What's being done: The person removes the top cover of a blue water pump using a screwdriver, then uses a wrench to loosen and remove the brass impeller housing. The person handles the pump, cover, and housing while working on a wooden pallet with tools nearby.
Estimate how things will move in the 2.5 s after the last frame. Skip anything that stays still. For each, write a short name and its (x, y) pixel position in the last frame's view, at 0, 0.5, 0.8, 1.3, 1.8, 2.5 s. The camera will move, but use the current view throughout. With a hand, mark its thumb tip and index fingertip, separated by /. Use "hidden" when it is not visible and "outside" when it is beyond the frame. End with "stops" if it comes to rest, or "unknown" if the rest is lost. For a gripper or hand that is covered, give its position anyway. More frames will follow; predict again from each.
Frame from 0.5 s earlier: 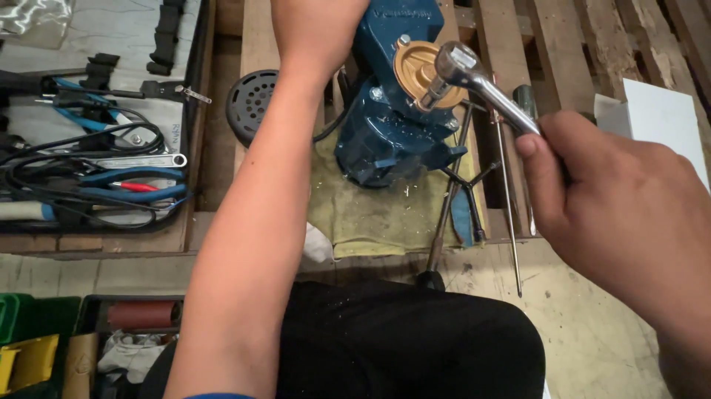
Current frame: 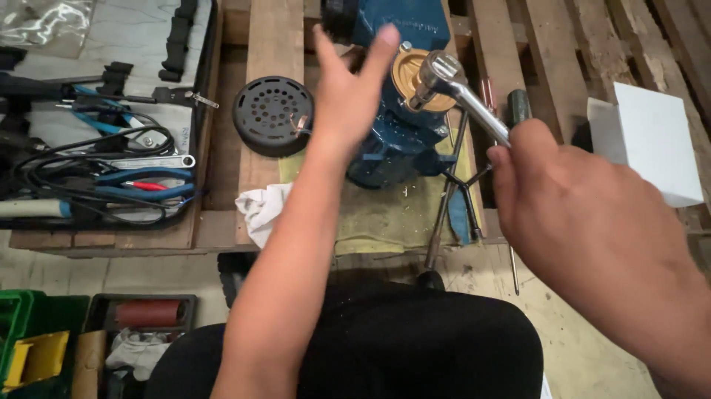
left hand: (387, 39)/(318, 25) (443, 142)/(430, 35) (457, 129)/(436, 52) (447, 143)/(438, 67) (445, 144)/(439, 41) (437, 141)/(425, 82)
right hand: (500, 158)/(536, 183) (486, 169)/(520, 192) (488, 167)/(516, 191) (492, 148)/(524, 153) (500, 145)/(524, 140) (512, 131)/(536, 129)

